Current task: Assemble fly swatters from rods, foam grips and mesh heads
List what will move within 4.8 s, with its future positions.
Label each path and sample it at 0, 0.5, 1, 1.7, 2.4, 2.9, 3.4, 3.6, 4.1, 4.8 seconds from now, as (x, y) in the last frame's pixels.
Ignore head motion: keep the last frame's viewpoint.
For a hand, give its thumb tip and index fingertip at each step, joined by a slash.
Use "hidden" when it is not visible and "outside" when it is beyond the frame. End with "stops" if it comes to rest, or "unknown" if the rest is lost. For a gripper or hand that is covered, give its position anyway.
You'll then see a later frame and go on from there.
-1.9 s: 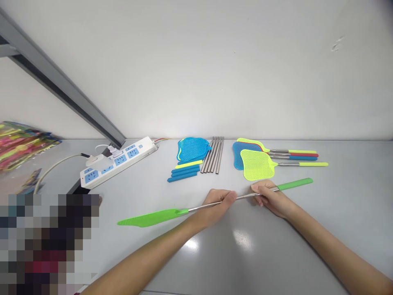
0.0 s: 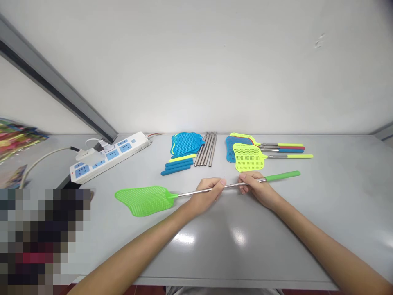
green fly swatter with telescopic metal rod: (208, 190) (207, 190) (206, 191) (207, 193) (203, 197) (204, 197) (201, 200) (202, 201) (204, 195) (208, 190)
left hand: (225, 180)/(218, 198) (225, 180)/(217, 198) (228, 184)/(217, 199) (229, 187)/(218, 200) (232, 189)/(219, 200) (231, 187)/(221, 204) (230, 187)/(222, 206) (231, 189)/(222, 206) (226, 185)/(217, 205) (222, 181)/(213, 202)
right hand: (239, 175)/(244, 190) (239, 174)/(243, 189) (239, 175)/(244, 191) (237, 180)/(239, 195) (235, 183)/(237, 200) (235, 181)/(236, 199) (236, 182)/(239, 197) (237, 182)/(242, 196) (239, 181)/(248, 196) (246, 175)/(256, 190)

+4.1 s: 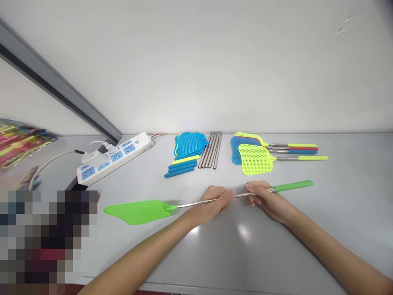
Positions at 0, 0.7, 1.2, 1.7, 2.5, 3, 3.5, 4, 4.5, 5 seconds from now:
green fly swatter with telescopic metal rod: (209, 201) (213, 195) (212, 192) (211, 192) (210, 193) (207, 193) (205, 198) (201, 203) (201, 193) (200, 195)
left hand: (232, 190)/(223, 211) (228, 186)/(218, 208) (225, 182)/(217, 205) (227, 182)/(218, 201) (227, 182)/(220, 200) (227, 182)/(220, 200) (230, 187)/(223, 205) (235, 190)/(226, 211) (223, 178)/(215, 203) (223, 179)/(216, 203)
right hand: (246, 187)/(256, 203) (254, 180)/(264, 196) (250, 179)/(260, 196) (249, 178)/(258, 196) (250, 177)/(256, 194) (250, 178)/(256, 194) (244, 182)/(247, 200) (240, 184)/(243, 203) (241, 185)/(248, 202) (243, 183)/(250, 201)

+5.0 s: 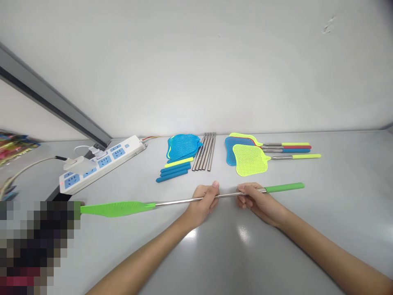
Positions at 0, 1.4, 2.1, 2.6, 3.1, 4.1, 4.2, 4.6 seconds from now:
green fly swatter with telescopic metal rod: (193, 200) (190, 228) (193, 228) (193, 228) (192, 224) (191, 218) stops
left hand: (217, 182)/(210, 209) (235, 207)/(244, 225) (234, 208)/(224, 224) (233, 208)/(220, 220) (232, 204)/(218, 217) (234, 201)/(218, 212) stops
right hand: (237, 186)/(246, 204) (230, 199)/(241, 219) (236, 199)/(248, 213) (239, 195)/(253, 210) (242, 191)/(253, 208) (242, 188)/(248, 204) stops

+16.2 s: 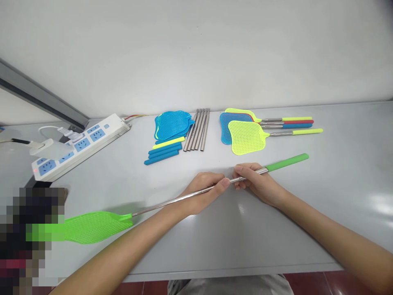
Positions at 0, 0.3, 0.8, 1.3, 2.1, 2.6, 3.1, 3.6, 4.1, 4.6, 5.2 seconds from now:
green fly swatter with telescopic metal rod: (184, 197) (184, 198) (181, 198) (175, 195) (177, 194) (177, 195) (179, 193) (182, 193) (184, 192) (171, 206) (171, 204)
left hand: (228, 180)/(215, 196) (228, 180)/(215, 197) (225, 177)/(216, 198) (214, 173)/(204, 195) (211, 171)/(202, 192) (211, 171)/(201, 192) (213, 170)/(204, 192) (218, 171)/(209, 192) (224, 175)/(213, 193) (231, 185)/(233, 204) (230, 182)/(230, 202)
right hand: (234, 169)/(240, 185) (234, 169)/(239, 185) (235, 167)/(245, 186) (235, 168)/(247, 189) (243, 162)/(252, 181) (245, 159)/(252, 177) (244, 160)/(250, 176) (244, 158)/(250, 176) (243, 158)/(245, 176) (228, 177)/(232, 199) (228, 174)/(233, 195)

